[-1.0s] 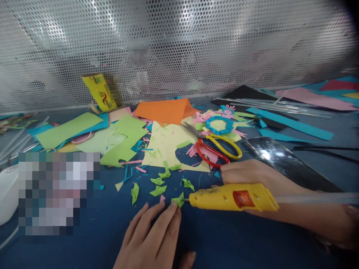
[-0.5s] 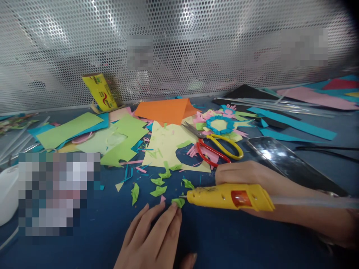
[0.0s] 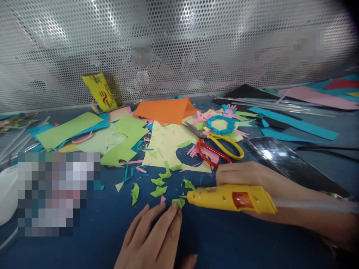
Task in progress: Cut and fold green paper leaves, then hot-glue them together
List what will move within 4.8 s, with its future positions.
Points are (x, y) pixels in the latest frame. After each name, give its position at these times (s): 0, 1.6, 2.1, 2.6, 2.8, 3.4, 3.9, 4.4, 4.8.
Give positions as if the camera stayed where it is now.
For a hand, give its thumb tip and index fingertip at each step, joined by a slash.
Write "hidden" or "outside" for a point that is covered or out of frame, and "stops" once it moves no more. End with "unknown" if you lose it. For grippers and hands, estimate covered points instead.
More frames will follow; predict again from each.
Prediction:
yellow hot glue gun: (234, 199) hidden hidden (241, 201) (238, 196) (221, 147) (220, 152) (226, 151) (226, 151)
left hand: (180, 246)/(182, 212) (183, 249)/(182, 211) (183, 249)/(183, 210) (180, 247)/(182, 210) (181, 249)/(182, 211) (183, 248)/(183, 212) (185, 257)/(183, 215) (183, 256)/(182, 212) (182, 249)/(181, 210)

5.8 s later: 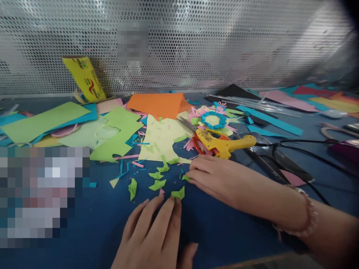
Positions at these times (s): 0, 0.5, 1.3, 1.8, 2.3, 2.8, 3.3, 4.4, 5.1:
folded green paper leaf: (191, 173) (194, 169) (193, 165) (192, 187) (189, 191) (188, 174) hidden (188, 171) (188, 171)
folded green paper leaf: (158, 185) (158, 185) (158, 185) (158, 185) (158, 185) (158, 185) (158, 185) (191, 188) (188, 196)

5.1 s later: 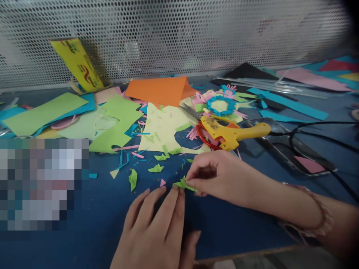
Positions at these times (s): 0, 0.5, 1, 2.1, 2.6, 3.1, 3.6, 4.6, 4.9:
left hand: (186, 228)/(185, 192) (186, 228)/(186, 192) (187, 227)/(186, 192) (189, 224)/(187, 192) (197, 219)/(190, 185) (198, 218)/(193, 184) (198, 219)/(192, 183) (202, 226)/(196, 186) (201, 233)/(196, 193)
right hand: (189, 183)/(188, 188) (189, 182)/(190, 186) (190, 182)/(187, 185) (201, 181)/(187, 185) (202, 182)/(188, 185) (205, 180)/(193, 182) (211, 198)/(209, 200) (203, 190)/(198, 190) (200, 185)/(191, 187)

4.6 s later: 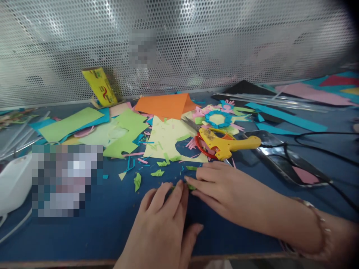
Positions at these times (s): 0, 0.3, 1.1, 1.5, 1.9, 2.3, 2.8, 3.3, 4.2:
left hand: (195, 223)/(191, 188) (193, 227)/(190, 194) (184, 226)/(184, 198) (186, 227)/(183, 198) (185, 231)/(183, 197) (183, 226)/(181, 196) stops
right hand: (197, 191)/(193, 193) (194, 187)/(187, 190) (194, 188)/(187, 190) (193, 186)/(186, 188) (180, 186)/(180, 194) (182, 188)/(181, 193) (185, 185)/(185, 193) (188, 182)/(193, 190) (184, 191)/(185, 195)

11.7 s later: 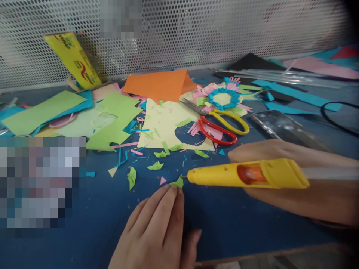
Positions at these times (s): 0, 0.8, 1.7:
yellow hot glue gun: (247, 174) (257, 119) (261, 123)
right hand: (233, 175)/(257, 180) (269, 117)/(256, 109) (200, 170)/(199, 172)

